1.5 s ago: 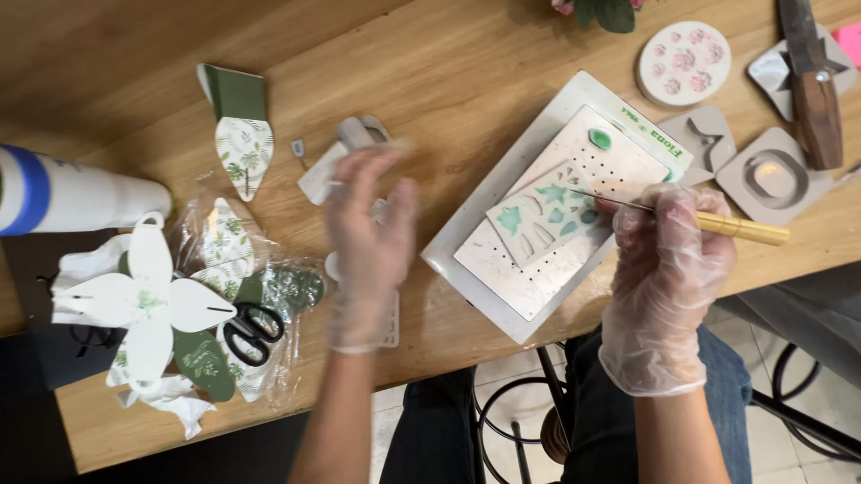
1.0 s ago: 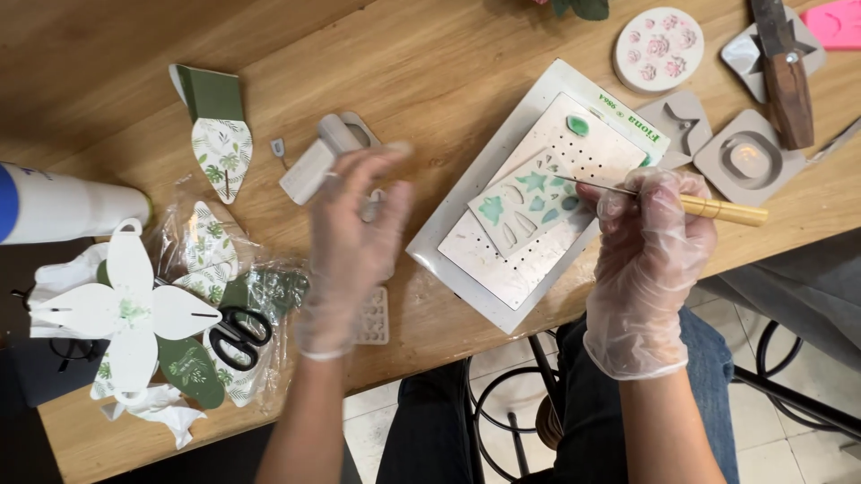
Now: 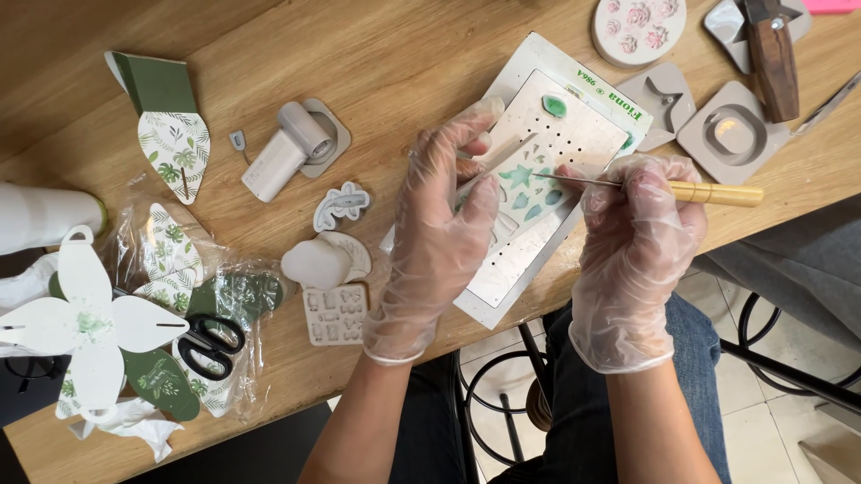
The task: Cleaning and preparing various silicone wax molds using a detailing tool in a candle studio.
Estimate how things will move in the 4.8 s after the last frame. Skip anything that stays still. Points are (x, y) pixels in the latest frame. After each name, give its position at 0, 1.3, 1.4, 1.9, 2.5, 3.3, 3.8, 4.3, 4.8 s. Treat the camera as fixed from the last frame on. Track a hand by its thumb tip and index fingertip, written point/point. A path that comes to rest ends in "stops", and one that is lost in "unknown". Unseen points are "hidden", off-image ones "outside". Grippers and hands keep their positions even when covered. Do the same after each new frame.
wooden-handled needle tool: (648, 188) (647, 187) (646, 187) (644, 182) (645, 160) (639, 159) (638, 162) (633, 163) (624, 171)
left hand: (491, 184)/(489, 117) (482, 182)/(507, 112) (480, 180)/(505, 113) (481, 176)/(508, 118) (492, 178)/(527, 115) (487, 182)/(529, 115) (486, 179)/(529, 112) (480, 170)/(513, 112) (510, 188)/(524, 157)
right hand: (648, 173)/(645, 183) (636, 170)/(641, 178) (636, 170)/(642, 178) (626, 161)/(623, 177) (629, 142)/(624, 153) (630, 141)/(627, 158) (631, 142)/(629, 158) (611, 150)/(623, 160) (605, 159)/(617, 162)

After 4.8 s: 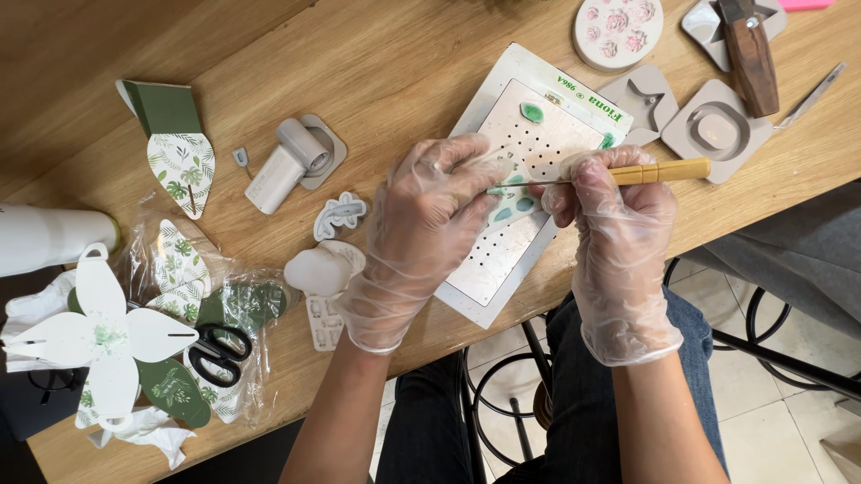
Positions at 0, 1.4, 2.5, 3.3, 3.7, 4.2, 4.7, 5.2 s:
wooden-handled needle tool: (603, 177) (723, 174) (618, 199) (600, 201) (605, 198) stops
rectangular silicone leaf mold: (504, 204) (484, 201) (497, 231) (487, 215) stops
small green oval wax leaf: hidden hidden (512, 200) (494, 184) stops
small teal heart-shaped wax leaf: hidden (489, 202) (499, 229) (484, 215) stops
left hand: (495, 197)/(506, 167) (486, 201)/(448, 137) (483, 197)/(486, 168) (478, 175)/(477, 126) (478, 172)/(482, 135) stops
right hand: (584, 166)/(596, 169) (751, 157)/(720, 161) (618, 181)/(616, 192) (568, 191)/(595, 191) (588, 179)/(604, 187) stops

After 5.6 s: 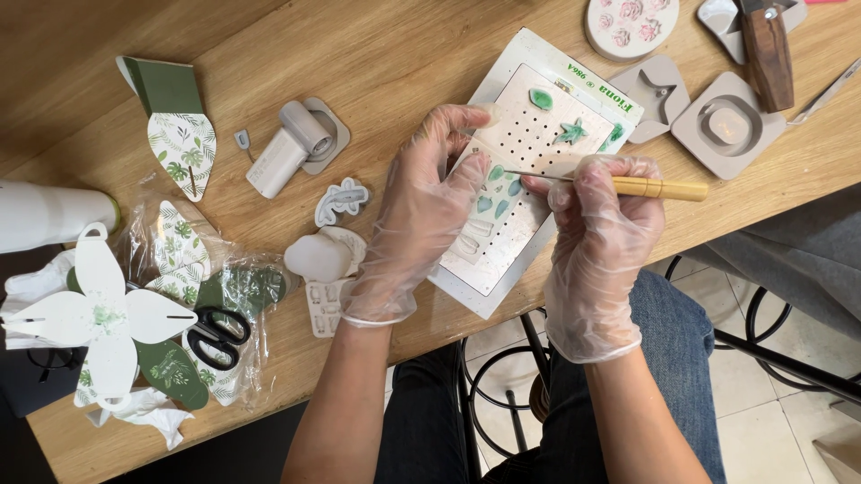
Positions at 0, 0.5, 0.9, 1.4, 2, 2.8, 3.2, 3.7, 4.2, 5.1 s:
wooden-handled needle tool: (607, 184) (606, 185) (603, 183) (601, 187) (630, 181) (660, 204) (673, 200) (682, 198) stops
small green oval wax leaf: (495, 172) (494, 174) (493, 174) (493, 178) (529, 223) hidden hidden hidden hidden (505, 84)
left hand: (483, 164)/(488, 121) (483, 165)/(489, 124) (484, 166)/(491, 127) (482, 168)/(491, 129) (491, 205)/(499, 151) (538, 249)/(538, 206) (544, 244)/(544, 219) (528, 128)/(521, 112) (498, 119)/(505, 102) (493, 88)/(495, 82)
right hand: (589, 166)/(609, 173) (595, 168)/(610, 173) (587, 166)/(606, 171) (583, 169)/(600, 180) (620, 159)/(636, 167) (654, 199)/(661, 195) (671, 192)/(684, 195) (681, 186)/(689, 190) stops

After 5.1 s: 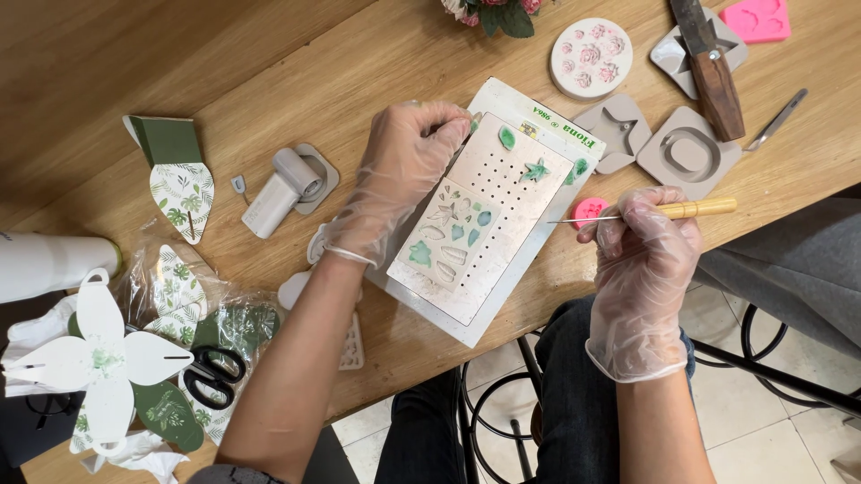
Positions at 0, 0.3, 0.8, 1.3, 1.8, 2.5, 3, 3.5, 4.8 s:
wooden-handled needle tool: (643, 214) (643, 215) (648, 215) (600, 220) (600, 225) (598, 221) (571, 221) (571, 218) (543, 245)
rectangular silicone leaf mold: (448, 235) (448, 235) (448, 235) (448, 235) (456, 240) (446, 213) (446, 217) (442, 217) (439, 212)
small teal heart-shaped wax leaf: (457, 231) (457, 231) (457, 231) (457, 231) (461, 243) (457, 202) (458, 210) (457, 209) (455, 202)
left hand: (469, 127)/(471, 121) (472, 112)/(475, 122) (475, 106)/(478, 120) (503, 259)/(430, 163) (501, 246)/(444, 157) (428, 205)/(421, 201) (459, 233)/(423, 172) (461, 231)/(426, 175) (451, 222)/(424, 175)
right hand: (640, 205)/(649, 208) (641, 205)/(652, 205) (645, 207)/(656, 209) (579, 216)/(593, 210) (583, 220)/(599, 216) (585, 213)/(592, 211) (547, 215)/(564, 211) (550, 206)/(568, 210) (516, 229)/(545, 246)

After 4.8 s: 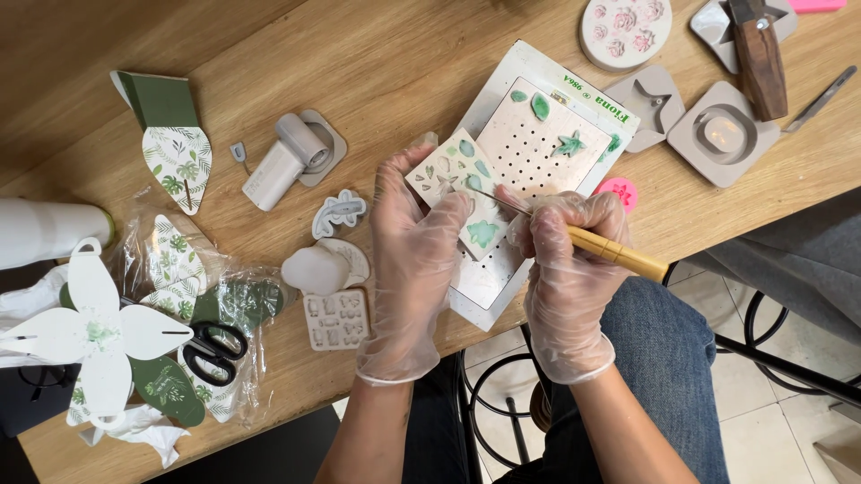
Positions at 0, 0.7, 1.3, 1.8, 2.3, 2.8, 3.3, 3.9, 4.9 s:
wooden-handled needle tool: (568, 231) (546, 250) (521, 270) (527, 272) (561, 256) (560, 259) (559, 247) (580, 223) (609, 229)
rectangular silicone leaf mold: (463, 192) (460, 192) (458, 192) (460, 192) (466, 196) (470, 201) (470, 200) (471, 203) (494, 218)
small teal heart-shaped wax leaf: (474, 181) (471, 182) (470, 183) (474, 183) (490, 182) (489, 189) (512, 168) (526, 153) (515, 149)
left hand: (465, 203)/(436, 151) (462, 202)/(433, 151) (459, 200)/(430, 151) (470, 204)/(434, 150) (469, 210)/(434, 152) (466, 212)/(438, 149) (468, 213)/(435, 160) (471, 212)/(438, 159) (514, 157)/(506, 139)
right hand: (538, 213)/(569, 232) (512, 225)/(541, 240) (487, 241)/(509, 258) (497, 235)/(507, 253) (538, 211)/(544, 238) (532, 214)/(546, 244) (532, 211)/(543, 231) (547, 186)/(554, 199) (579, 202)/(604, 217)

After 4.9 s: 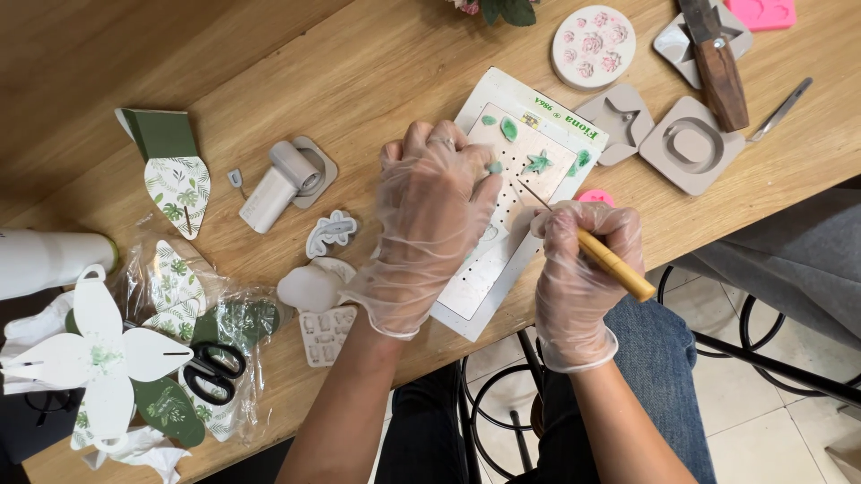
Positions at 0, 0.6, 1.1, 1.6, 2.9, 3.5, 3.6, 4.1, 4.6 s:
wooden-handled needle tool: (583, 238) (569, 237) (563, 238) (586, 235) (574, 233) stops
rectangular silicone leaf mold: (478, 231) (475, 245) (475, 245) hidden (447, 221) (466, 231) stops
small teal heart-shaped wax leaf: (494, 167) (498, 192) (499, 196) (500, 198) (501, 170) stops
left hand: (494, 174)/(486, 157) (481, 191)/(477, 190) (477, 185)/(475, 193) (478, 207)/(481, 209) (428, 224)/(413, 172) (440, 199)/(444, 153) (448, 194)/(452, 156) (449, 192)/(457, 150) (453, 191)/(458, 150)
right hand: (554, 214)/(577, 227) (543, 203)/(546, 226) (536, 210)/(546, 226) (557, 209)/(561, 229) (543, 204)/(549, 221) (540, 203)/(546, 219) (545, 209)/(554, 223) stops

